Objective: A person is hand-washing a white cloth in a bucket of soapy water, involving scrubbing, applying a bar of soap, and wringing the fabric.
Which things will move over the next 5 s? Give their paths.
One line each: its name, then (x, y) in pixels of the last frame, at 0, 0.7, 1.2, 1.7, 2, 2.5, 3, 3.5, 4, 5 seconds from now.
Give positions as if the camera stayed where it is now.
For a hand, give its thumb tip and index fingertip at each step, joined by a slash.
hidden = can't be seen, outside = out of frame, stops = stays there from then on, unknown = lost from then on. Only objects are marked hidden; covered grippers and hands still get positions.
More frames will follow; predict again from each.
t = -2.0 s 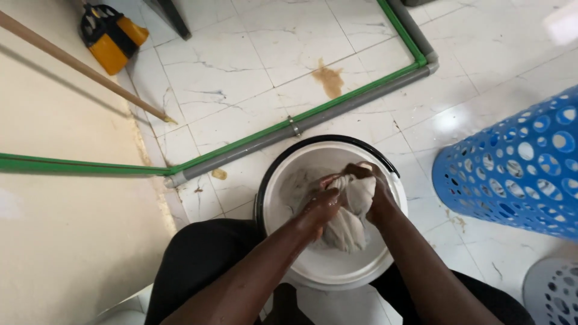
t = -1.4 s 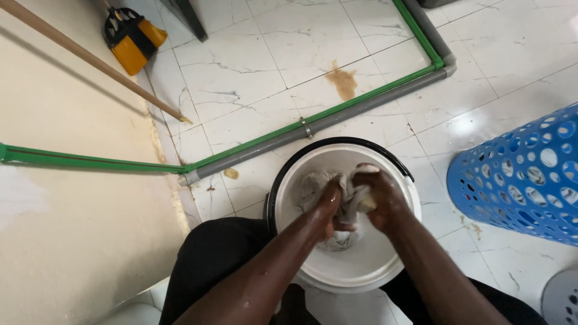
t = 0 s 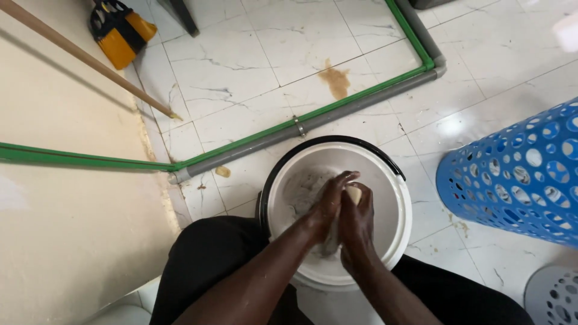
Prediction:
wet white cloth: (331, 230) (339, 211) (349, 208) (349, 200) (356, 172) (354, 187) (356, 168) (362, 170) (344, 195) (338, 186)
pale yellow soap bar: (353, 194) (365, 181) (373, 180) (377, 166) (378, 183) (362, 201) (374, 172) (381, 177) (361, 167) (361, 187)
left hand: (350, 174)/(357, 178) (343, 178)/(351, 177) (348, 182)/(353, 180) (337, 171)/(346, 178) (360, 158)/(357, 152) (356, 162)/(365, 163) (347, 145)/(356, 148) (349, 179)/(358, 155) (344, 174)/(356, 160) (337, 152)/(338, 161)
right hand: (358, 178)/(360, 173) (339, 179)/(347, 177) (336, 188)/(347, 190) (358, 161)/(368, 164) (379, 162)/(378, 169) (359, 153)/(372, 161) (366, 157)/(372, 169) (382, 144)/(388, 156) (373, 142)/(381, 153) (347, 169)/(341, 180)

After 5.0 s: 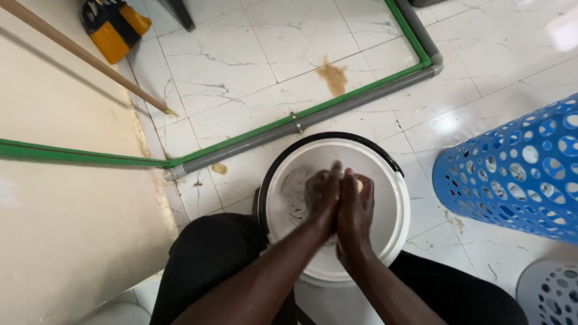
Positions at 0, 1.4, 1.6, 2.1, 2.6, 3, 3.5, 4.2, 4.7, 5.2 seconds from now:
wet white cloth: (336, 185) (357, 199) (345, 207) (354, 219) (340, 212) (332, 222) (331, 223) (353, 202) (351, 168) (357, 189)
pale yellow soap bar: (359, 186) hidden hidden hidden (367, 191) (351, 190) (368, 182) (392, 170) (371, 181) (363, 204)
left hand: (335, 152)/(336, 160) (356, 174)/(357, 180) (341, 169)/(352, 167) (371, 179)/(360, 188) (350, 190)/(351, 193) (353, 170)/(351, 170) (343, 163)/(348, 173) (349, 166)/(361, 171) (359, 166)/(352, 164) (355, 163)/(351, 178)
right hand: (345, 168)/(339, 179) (345, 184)/(363, 163) (339, 188)/(345, 176) (356, 159)/(358, 169) (356, 165)/(356, 181) (324, 208)/(337, 188) (347, 175)/(349, 183) (371, 146)/(375, 161) (369, 175)/(373, 160) (357, 194)/(373, 172)

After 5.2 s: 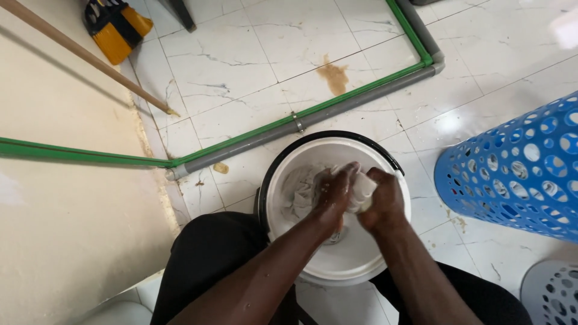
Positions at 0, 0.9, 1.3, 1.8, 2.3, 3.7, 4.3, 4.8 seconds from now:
wet white cloth: (359, 190) (336, 196) (358, 210) (328, 213) (335, 201) (349, 213) (341, 213) (355, 207)
pale yellow soap bar: (366, 204) (359, 192) (357, 193) (355, 195) (350, 205) hidden hidden (382, 178)
left hand: (358, 163)/(354, 178) (339, 165)/(349, 170) (348, 173)/(356, 194) (325, 176)/(336, 187) (334, 176)/(339, 171) (354, 171)/(358, 179) (362, 175)/(366, 191) (358, 188)/(362, 195)
right hand: (359, 194)/(375, 172) (345, 190)/(357, 172) (346, 185)/(360, 168) (330, 190)/(340, 193) (339, 175)/(345, 178) (345, 179)/(347, 175) (350, 182)/(350, 174) (360, 168)/(362, 174)

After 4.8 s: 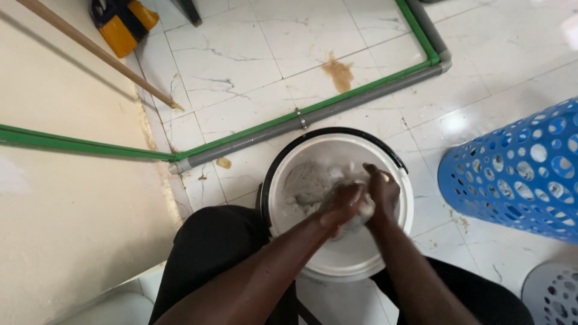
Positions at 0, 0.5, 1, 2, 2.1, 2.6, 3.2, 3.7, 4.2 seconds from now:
wet white cloth: (358, 206) (336, 213) (361, 197) (351, 168) (351, 169) (360, 182) (329, 190) (342, 199) (353, 189)
pale yellow soap bar: (386, 178) (358, 199) (348, 200) (334, 201) (331, 201) (316, 198) (298, 194) stops
left hand: (362, 187)/(365, 194) (339, 168)/(350, 174) (367, 174)/(372, 183) (352, 139)/(356, 151) (352, 140)/(354, 149) (357, 157)/(359, 163) (325, 206)/(318, 213) (337, 193)/(328, 185) (351, 170)/(359, 178)
right hand: (364, 166)/(366, 173) (340, 166)/(348, 175) (370, 154)/(376, 166) (314, 211)/(323, 199) (311, 205)/(316, 195) (353, 177)/(353, 172) (337, 200)/(337, 197) (340, 208)/(344, 208) (350, 178)/(352, 194)

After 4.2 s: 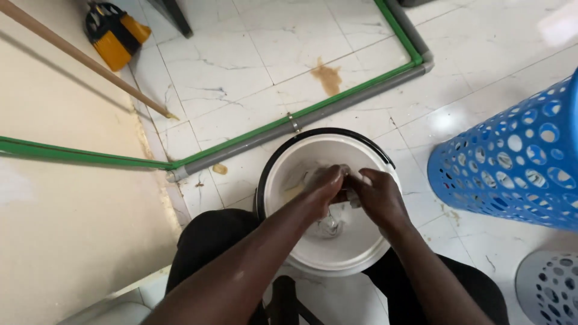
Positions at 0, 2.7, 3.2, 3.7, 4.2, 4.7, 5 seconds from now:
wet white cloth: (347, 188) (362, 198) (359, 177) (350, 173) (347, 166) (368, 172) (341, 199)
left hand: (345, 170)/(353, 177) (351, 205)/(361, 179) (348, 172)/(350, 181) (336, 160)/(349, 150) (341, 157)/(351, 145) (352, 142)/(353, 142) (342, 173)/(350, 185)
right hand: (344, 177)/(346, 192) (364, 176)/(366, 179) (361, 157)/(356, 152) (365, 180)/(362, 168) (364, 171)/(366, 165) (378, 138)/(377, 143) (332, 167)/(340, 184)

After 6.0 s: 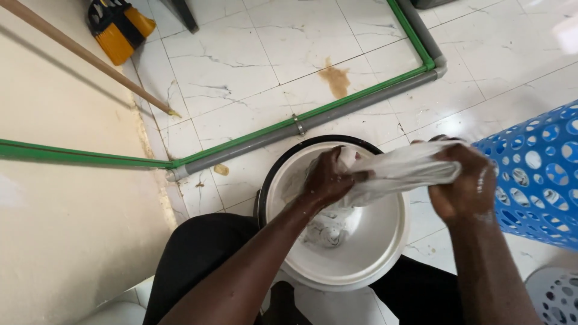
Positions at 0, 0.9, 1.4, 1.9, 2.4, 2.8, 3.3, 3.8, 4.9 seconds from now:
wet white cloth: (393, 172) (351, 205) (380, 174) (366, 179) (351, 196) (336, 189) (364, 181) (390, 177) (324, 197)
left hand: (373, 177)/(354, 160) (352, 172)/(352, 191) (349, 175)/(350, 154) (340, 172)/(339, 153) (358, 152)/(360, 152) (338, 167)/(349, 168) (369, 173)/(348, 152) (355, 174)/(350, 181) (336, 200)/(342, 197)
right hand: (429, 161)/(431, 159) (358, 153)/(356, 178) (404, 162)/(411, 164) (383, 164)/(379, 168) (366, 155)/(369, 181) (336, 159)/(339, 187) (358, 148)/(361, 170) (416, 151)/(410, 140) (318, 188)/(323, 199)

